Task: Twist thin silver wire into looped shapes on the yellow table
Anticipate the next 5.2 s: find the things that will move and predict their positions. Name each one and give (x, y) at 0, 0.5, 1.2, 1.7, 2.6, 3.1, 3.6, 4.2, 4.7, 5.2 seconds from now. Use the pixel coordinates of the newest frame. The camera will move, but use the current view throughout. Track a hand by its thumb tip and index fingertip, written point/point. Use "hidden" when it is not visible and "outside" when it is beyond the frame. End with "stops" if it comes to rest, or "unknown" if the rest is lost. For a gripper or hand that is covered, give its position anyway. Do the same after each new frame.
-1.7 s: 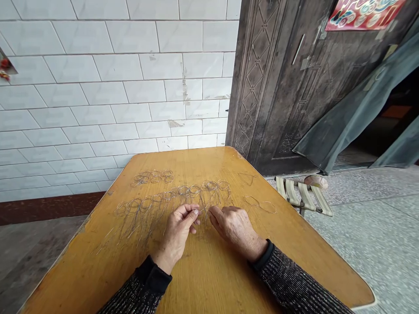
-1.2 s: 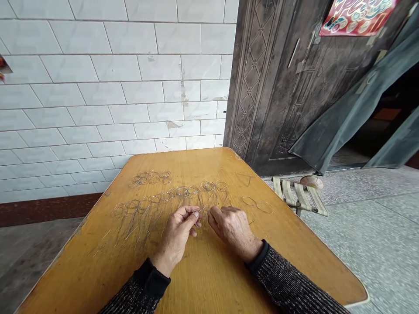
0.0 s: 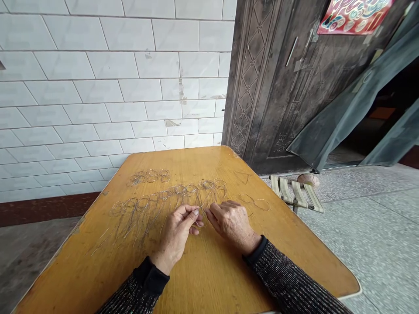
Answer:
thin silver wire: (203, 209) (201, 206) (199, 206) (199, 205) (195, 211) (192, 208) (192, 208) (190, 208) (188, 206) (187, 205)
left hand: (201, 212)/(200, 213) (194, 207)/(194, 209) (190, 205)/(190, 207) (187, 202)/(190, 204) (197, 207)/(195, 212) (192, 202)/(192, 206) (188, 201)/(187, 205) (185, 199)/(184, 202) (183, 198)/(182, 201) (179, 197)/(178, 201)
right hand: (208, 208)/(216, 218) (212, 207)/(215, 214) (215, 207)/(211, 206) (213, 207)/(208, 206) (202, 217)/(199, 221) (201, 215)/(198, 220) (203, 216)/(194, 216) (201, 211)/(193, 215) (204, 215)/(193, 214) (204, 217)/(194, 216)

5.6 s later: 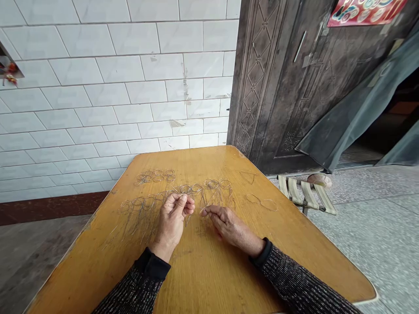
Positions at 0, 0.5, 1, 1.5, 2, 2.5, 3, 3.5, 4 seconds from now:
thin silver wire: (194, 204) (190, 199) (208, 222) (210, 218) (210, 217) (208, 219) (208, 217) (216, 220) (221, 213)
left hand: (187, 196)/(187, 201) (192, 200)/(192, 201) (211, 215)/(214, 226) (195, 201)/(200, 201) (200, 211)/(206, 209) (200, 212)/(205, 213) (199, 208)/(201, 208) (207, 211)/(209, 220) (224, 237)/(220, 240)
right hand: (211, 214)/(201, 218) (218, 204)/(208, 226) (209, 209)/(210, 217) (209, 218)/(213, 224) (207, 220)/(213, 226) (204, 219)/(211, 228) (204, 216)/(210, 224) (211, 202)/(215, 211) (223, 192)/(225, 201)

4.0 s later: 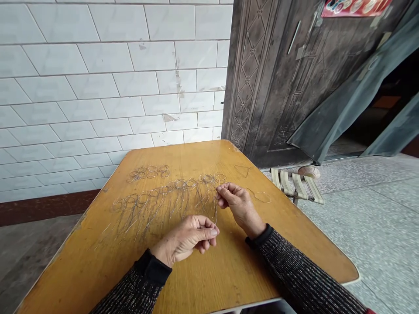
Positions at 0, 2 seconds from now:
left hand: (219, 231)/(215, 234) (228, 204)/(221, 213)
right hand: (218, 186)/(220, 196) (263, 177)/(260, 180)

